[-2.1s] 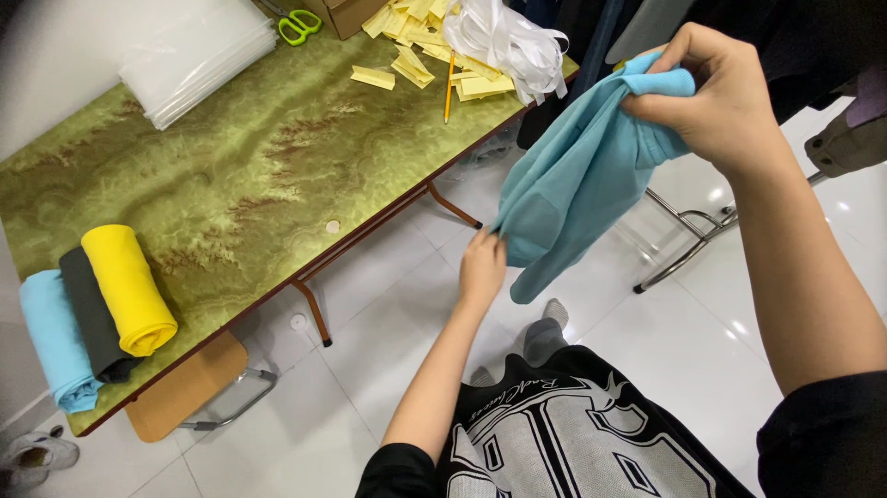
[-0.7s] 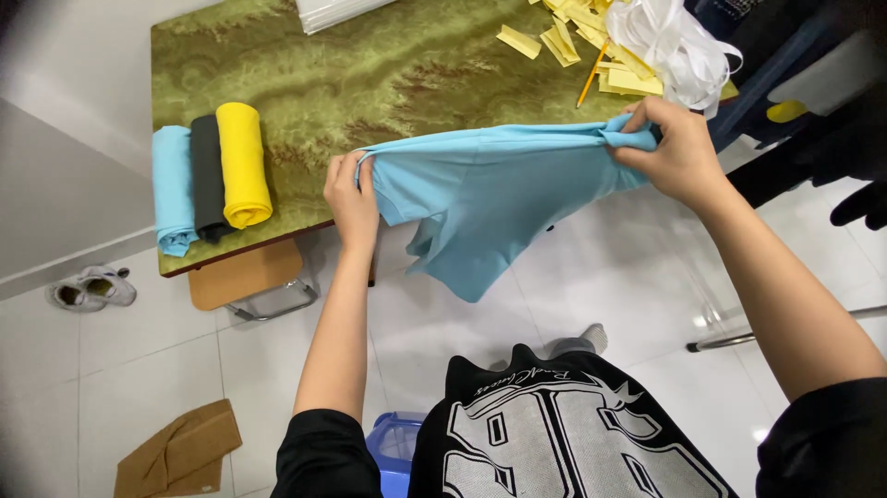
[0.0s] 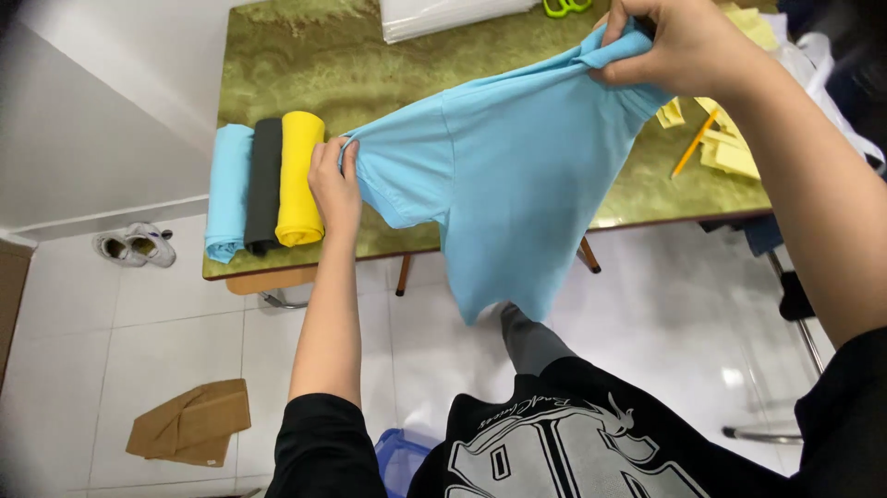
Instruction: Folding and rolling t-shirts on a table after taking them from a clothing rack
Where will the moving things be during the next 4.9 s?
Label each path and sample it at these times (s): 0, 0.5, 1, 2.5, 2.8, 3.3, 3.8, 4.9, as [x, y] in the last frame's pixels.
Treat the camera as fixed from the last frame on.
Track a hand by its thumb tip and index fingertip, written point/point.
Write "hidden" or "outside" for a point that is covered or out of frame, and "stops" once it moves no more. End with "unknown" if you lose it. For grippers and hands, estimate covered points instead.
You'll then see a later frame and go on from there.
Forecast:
light blue polo shirt: [516, 180] [485, 115] [478, 143] [492, 150] [497, 154] [492, 146] [493, 152] [492, 171]
left hand: [352, 144]/[353, 149] [365, 102]/[359, 106] [375, 106]/[348, 103] [448, 108]/[447, 105] [467, 95]/[450, 91] [445, 96]/[449, 87] [466, 88]/[452, 90] [454, 140]/[458, 133]
right hand: [603, 79]/[610, 50] [520, 5]/outside [501, 68]/[503, 59] [527, 71]/[549, 64] [518, 78]/[532, 83] [537, 81]/[529, 74] [515, 106]/[526, 82] [541, 127]/[534, 123]

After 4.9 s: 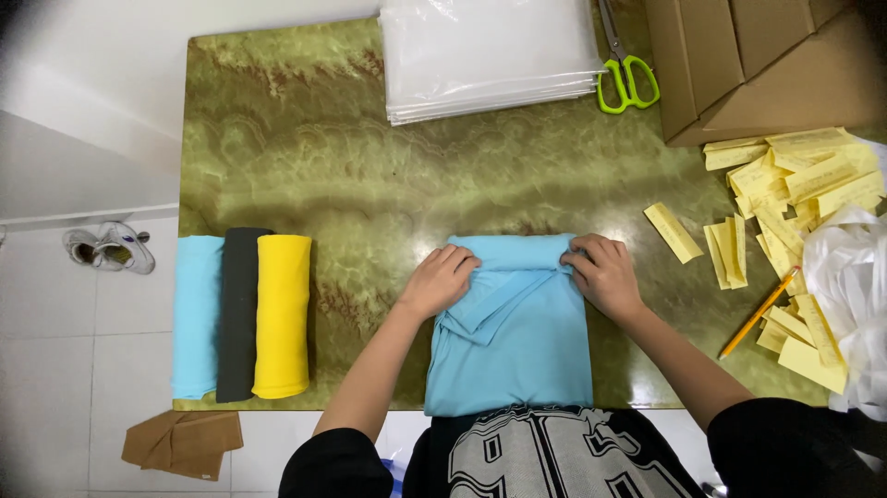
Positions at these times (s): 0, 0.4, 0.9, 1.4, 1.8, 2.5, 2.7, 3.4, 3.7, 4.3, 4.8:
light blue polo shirt: [510, 318] [509, 317] [507, 328] [509, 336] [506, 333] [505, 337] [503, 329] [508, 315] stops
left hand: [467, 272]/[473, 265] [471, 263]/[469, 233] [456, 274]/[462, 272] [496, 298]/[493, 260] [492, 287]/[486, 257] [474, 304]/[467, 276] [463, 290]/[457, 262] [462, 288]/[463, 257] [460, 269]/[446, 222] [449, 242]/[462, 232] [458, 276]/[454, 251]
right hand: [574, 261]/[566, 259] [553, 262]/[569, 234] [565, 263]/[543, 243] [572, 283]/[547, 266] [567, 292]/[543, 277] [542, 313]/[531, 278] [539, 293]/[529, 262] [524, 286]/[520, 241] [524, 278]/[518, 232] [534, 238]/[513, 223] [529, 281]/[527, 231]

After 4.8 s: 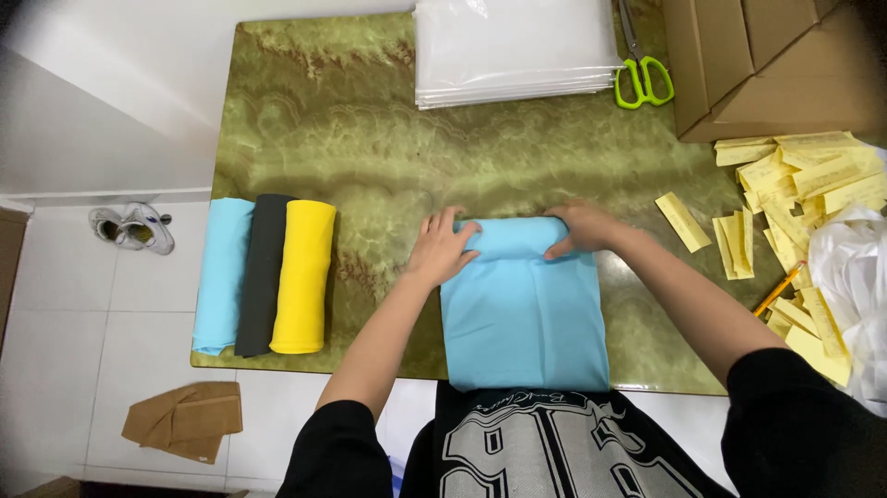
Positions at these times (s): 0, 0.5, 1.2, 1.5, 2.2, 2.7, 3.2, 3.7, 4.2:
light blue polo shirt: [523, 293] [522, 298] [519, 270] [524, 271] [506, 254] [501, 262] [494, 252] [503, 273] [475, 278]
left hand: [475, 253]/[473, 229] [466, 235]/[474, 218] [459, 241]/[453, 199] [475, 261]/[465, 222] [472, 259]/[450, 215] [467, 287]/[440, 241] [427, 274]/[422, 274] [464, 259]/[447, 231] [442, 310]/[427, 277]
right hand: [543, 262]/[544, 217] [552, 247]/[540, 206] [532, 217]/[517, 188] [528, 247]/[523, 201] [530, 213]/[517, 191] [517, 254]/[515, 209] [527, 257]/[507, 217] [522, 290]/[505, 269] [496, 295]/[492, 245]

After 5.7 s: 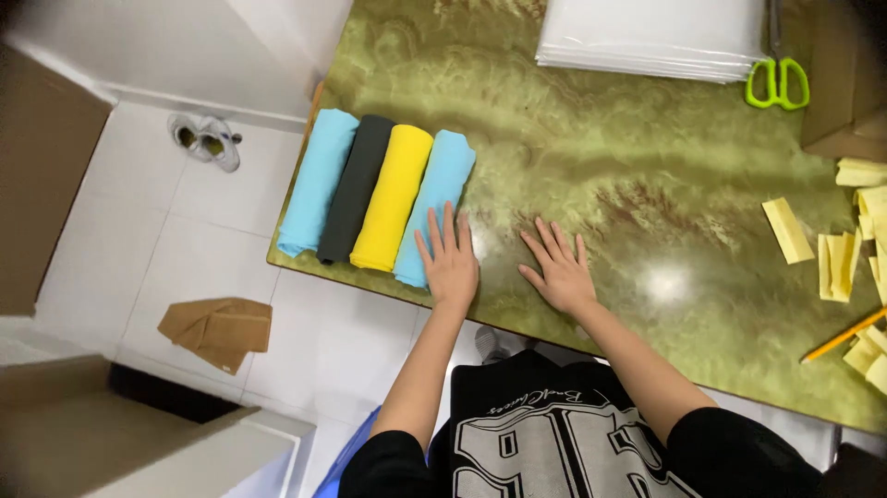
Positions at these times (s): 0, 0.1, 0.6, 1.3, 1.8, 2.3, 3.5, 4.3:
light blue polo shirt: [435, 205] [462, 201] stops
left hand: [459, 248]/[464, 213] [492, 253]/[496, 216] [611, 309]/[610, 274] outside unknown
right hand: [518, 265]/[521, 234] [534, 271]/[539, 240] [658, 333]/[674, 301] outside unknown

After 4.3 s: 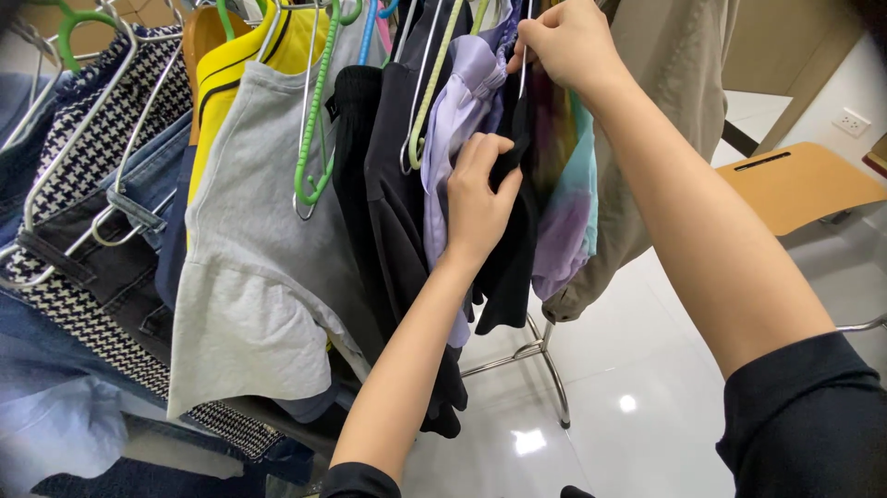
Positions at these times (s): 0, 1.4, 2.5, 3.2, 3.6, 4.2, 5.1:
black printed t-shirt: [510, 228] [506, 278] [509, 421] outside outside outside outside
left hand: [513, 172]/[511, 156] [502, 179]/[499, 178] [491, 470]/[447, 452] outside outside outside outside
right hand: [529, 37]/[516, 63] outside/[623, 9] [498, 438]/[479, 424] outside outside outside outside

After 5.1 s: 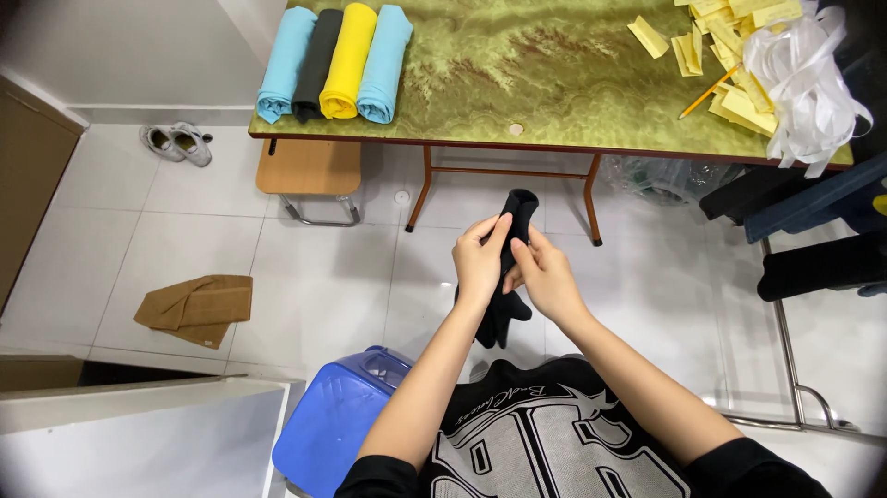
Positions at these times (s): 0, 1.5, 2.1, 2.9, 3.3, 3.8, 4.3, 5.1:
black printed t-shirt: [504, 270] [560, 259] [578, 222] [567, 194] [535, 197] [528, 191] [511, 74] [516, 45]
left hand: [511, 218]/[509, 213] [497, 217]/[509, 217] [502, 264]/[491, 259] [474, 214]/[465, 211] [409, 199]/[406, 198] [381, 173]/[372, 169] [370, 75]/[365, 70] [400, 12]/[410, 10]
right hand: [514, 240]/[516, 217] [556, 197]/[578, 173] [603, 142]/[639, 123] [722, 133]/[724, 126] [634, 139]/[648, 123] [603, 101]/[626, 85] outside outside

